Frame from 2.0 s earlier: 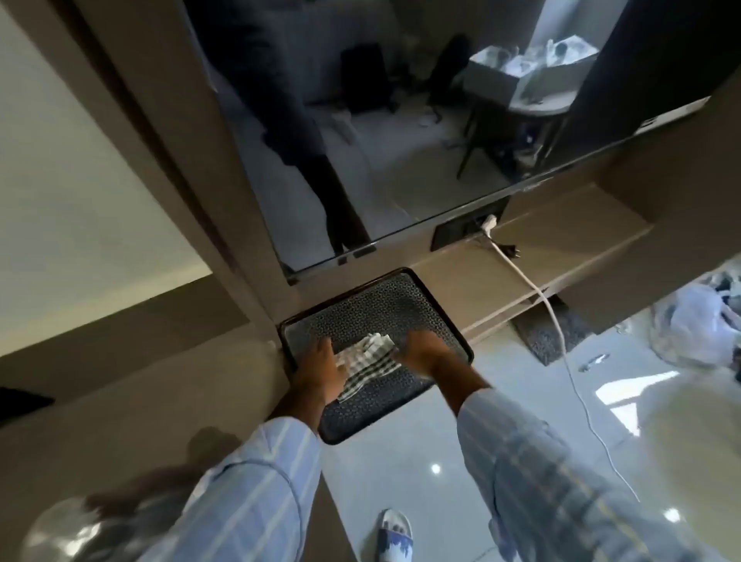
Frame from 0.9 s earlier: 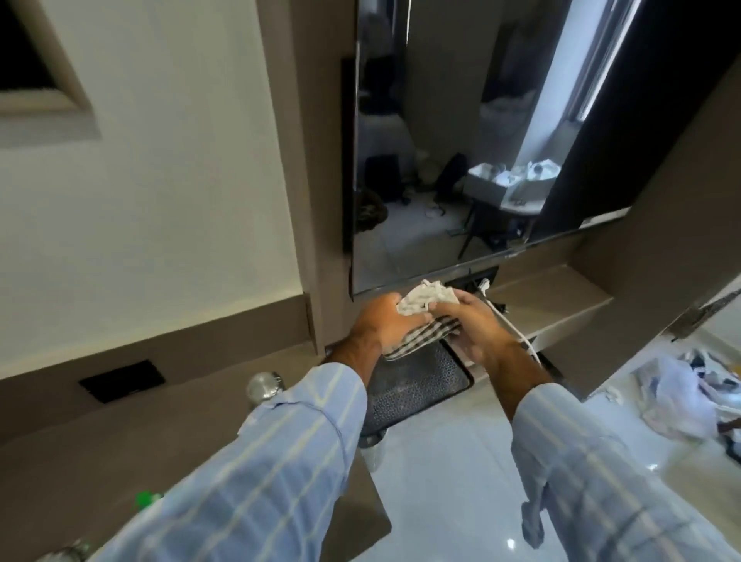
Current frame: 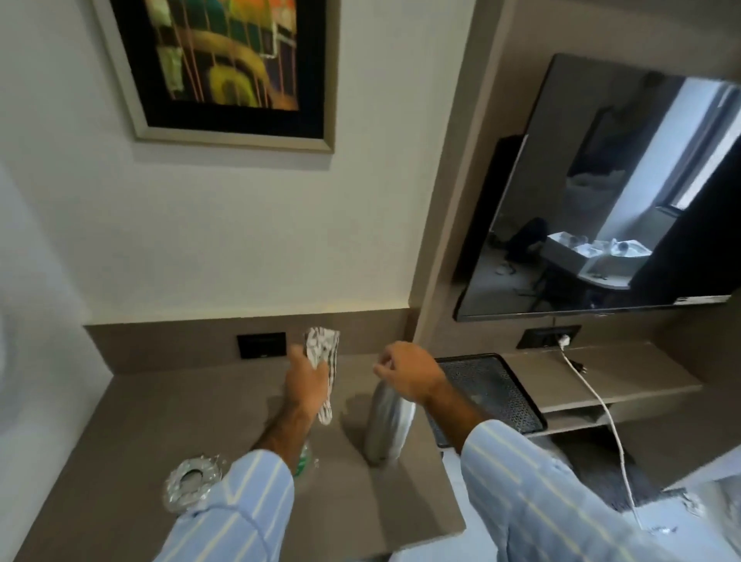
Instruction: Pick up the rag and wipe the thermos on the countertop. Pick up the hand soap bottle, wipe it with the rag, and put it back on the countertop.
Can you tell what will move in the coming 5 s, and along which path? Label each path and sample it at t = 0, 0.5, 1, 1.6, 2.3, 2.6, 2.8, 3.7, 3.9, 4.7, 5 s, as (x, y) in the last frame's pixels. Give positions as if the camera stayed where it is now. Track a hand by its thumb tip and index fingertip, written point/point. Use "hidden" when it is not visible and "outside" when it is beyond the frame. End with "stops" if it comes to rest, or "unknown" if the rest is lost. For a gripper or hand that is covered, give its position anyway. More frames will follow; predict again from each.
checkered rag: (323, 365) (392, 361) (398, 379) (367, 395) (380, 376) (367, 381) (371, 355) (252, 391) (264, 407) (295, 413) (269, 399)
hand soap bottle with green pump: (303, 461) (303, 461) (303, 461) (303, 461) (303, 461) (303, 461) (303, 461) (303, 461) (303, 461) (304, 445) (292, 433)
left hand: (321, 361)/(310, 357) (403, 375)/(397, 365) (409, 388)/(400, 376) (381, 402)/(374, 382) (396, 392)/(385, 377) (369, 384)/(376, 376) (373, 357)/(384, 348) (249, 376)/(256, 384) (266, 402)/(269, 407) (290, 398)/(294, 381) (268, 382)/(273, 374)
right hand: (375, 363)/(385, 369) (406, 352)/(400, 330) (413, 343)/(404, 330) (408, 343)/(397, 332) (398, 347)/(387, 337) (396, 350)/(385, 339) (395, 351)/(387, 336) (312, 449)/(317, 411) (293, 476)/(300, 438) (293, 437)/(299, 429) (289, 449)/(292, 421)

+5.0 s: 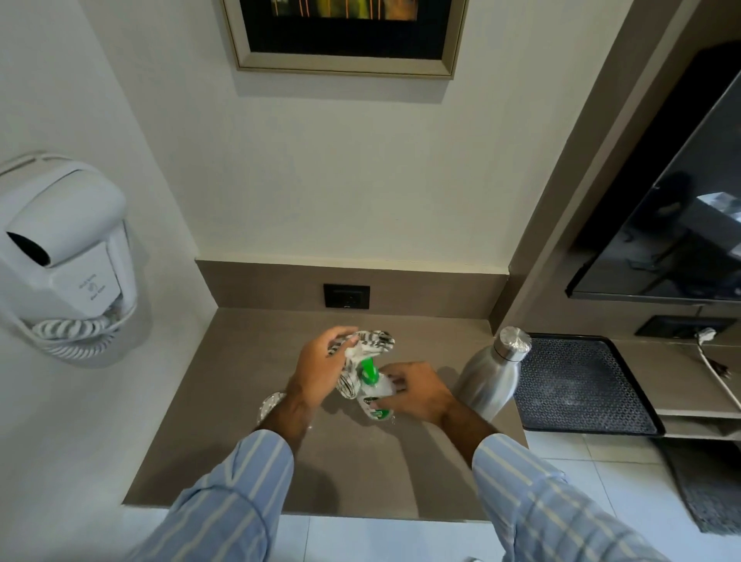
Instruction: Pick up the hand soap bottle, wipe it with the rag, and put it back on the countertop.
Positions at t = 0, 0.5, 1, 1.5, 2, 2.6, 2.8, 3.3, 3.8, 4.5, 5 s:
checkered rag: (357, 357) (365, 360) (392, 345) (420, 339) (395, 309) (406, 311) (406, 341) (375, 382) (396, 446) (376, 511) (339, 486)
hand soap bottle with green pump: (375, 392) (377, 378) (396, 339) (398, 328) (398, 349) (414, 308) (418, 306) (413, 320) (402, 347) (387, 394) (388, 396)
left hand: (357, 339)/(362, 332) (348, 346)/(357, 341) (383, 361)/(382, 346) (401, 352)/(398, 327) (382, 318)/(385, 316) (393, 321)/(396, 313) (392, 348)/(393, 338) (366, 376)/(364, 367) (378, 455)/(390, 438) (361, 515)/(358, 515) (342, 484)/(350, 476)
right hand: (373, 408)/(376, 380) (375, 377)/(374, 355) (390, 337)/(370, 343) (405, 332)/(381, 330) (414, 316)/(388, 322) (409, 298)/(405, 311) (410, 297)/(417, 304) (404, 320)/(416, 308) (391, 346)/(402, 340) (384, 404)/(390, 385) (390, 410)/(393, 386)

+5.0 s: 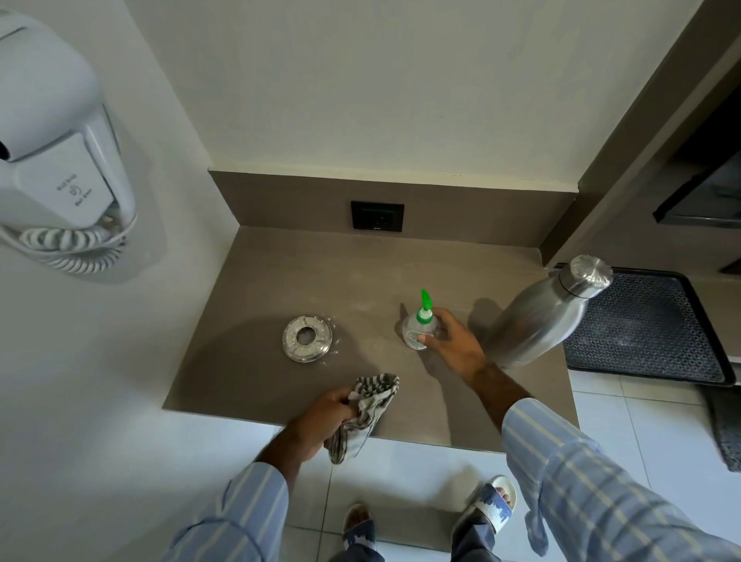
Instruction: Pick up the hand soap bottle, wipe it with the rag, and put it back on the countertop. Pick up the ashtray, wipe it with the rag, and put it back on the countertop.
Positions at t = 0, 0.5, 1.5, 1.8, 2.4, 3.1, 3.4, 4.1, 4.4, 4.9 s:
checkered rag: (365, 411) (278, 350) (276, 342) (276, 289) (300, 290) (293, 291) (318, 293) (343, 297) (356, 348) (330, 437)
hand soap bottle with green pump: (420, 327) (399, 326) stops
round metal ashtray: (307, 338) (307, 338) (307, 336) (292, 310) (313, 279) (306, 286) (332, 266) (361, 251) (354, 243) (337, 267)
left hand: (368, 410)/(376, 403) (272, 351)/(282, 336) (277, 333)/(287, 351) (276, 292)/(285, 293) (282, 309)/(287, 288) (288, 292)/(297, 281) (299, 306)/(306, 297) (352, 311)/(361, 293) (343, 361)/(367, 354) (301, 430)/(319, 414)
right hand: (421, 342)/(426, 316) (388, 385)/(387, 393) (329, 312)/(298, 327) (302, 281)/(275, 298) (321, 252)/(288, 274) (311, 256)/(277, 274) (340, 236)/(306, 258) (381, 225)/(352, 235) (373, 216)/(349, 227) (354, 240)/(329, 255)

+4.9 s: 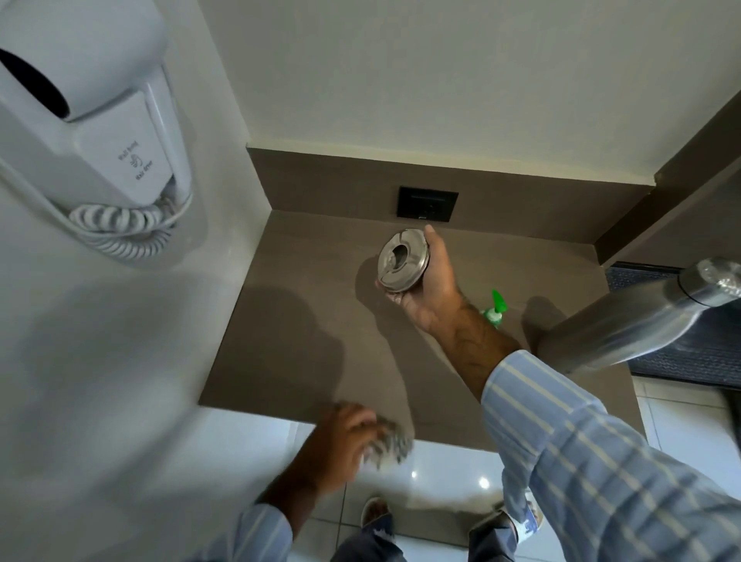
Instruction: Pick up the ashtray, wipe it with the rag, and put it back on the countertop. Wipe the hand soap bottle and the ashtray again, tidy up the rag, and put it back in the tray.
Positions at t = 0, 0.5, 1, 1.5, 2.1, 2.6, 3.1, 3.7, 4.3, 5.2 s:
checkered rag: (384, 442) (397, 323) (402, 427) (301, 377) (316, 398) (402, 328) (429, 315) (444, 298) (445, 342) (480, 436)
hand soap bottle with green pump: (491, 316) (491, 316) (491, 316) (491, 316) (491, 316) (491, 316) (496, 309) (493, 303) (507, 282) (485, 302)
round metal ashtray: (403, 260) (438, 250) (421, 258) (378, 318) (363, 323) stops
left hand: (353, 433)/(372, 417) (392, 340)/(400, 322) (380, 448)/(412, 441) (284, 394)/(297, 370) (312, 413)/(311, 388) (398, 339)/(404, 318) (432, 322)/(426, 309) (457, 282)/(447, 282) (462, 354)/(455, 346) (470, 443)/(487, 446)
right hand: (425, 229)/(391, 245) (462, 222)/(424, 234) (435, 233)/(404, 245) (394, 304)/(385, 309) (375, 312)/(377, 326) (453, 349)/(477, 358) (460, 337)/(467, 309) (458, 326)/(472, 298) (481, 295)/(495, 276) (466, 316)/(476, 292)

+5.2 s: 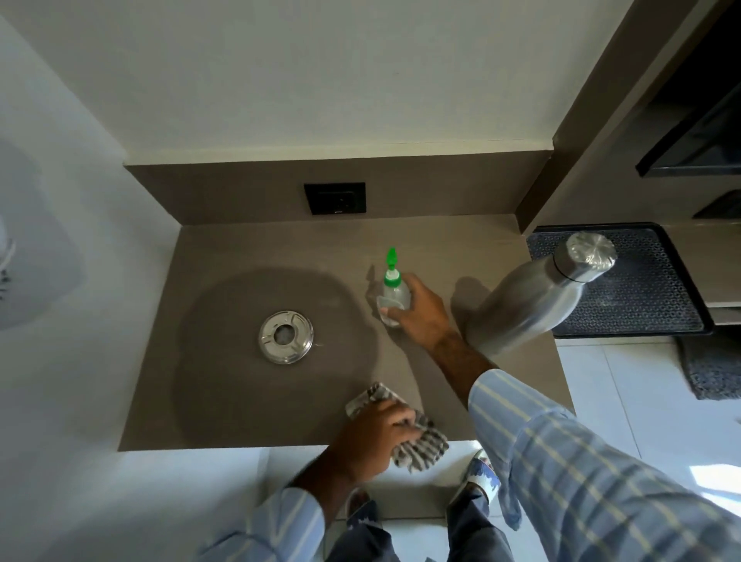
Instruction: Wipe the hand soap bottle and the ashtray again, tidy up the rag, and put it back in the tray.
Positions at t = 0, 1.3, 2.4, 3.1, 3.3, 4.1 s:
checkered rag: (408, 431) (227, 377) (269, 460) (429, 147) (737, 39) (632, 301)
hand soap bottle with green pump: (394, 298) (373, 320) stops
round metal ashtray: (285, 336) (281, 323) (271, 340) (269, 418) hidden hidden
left hand: (397, 441)/(416, 440) (218, 397)/(220, 373) (254, 463)/(269, 438) (404, 148)/(401, 113) outside/(664, 27) (607, 303)/(603, 303)
right hand: (381, 313)/(390, 286) (278, 348)/(281, 295) (259, 376)/(264, 318) (423, 130)/(400, 139) outside (659, 307)/(652, 305)

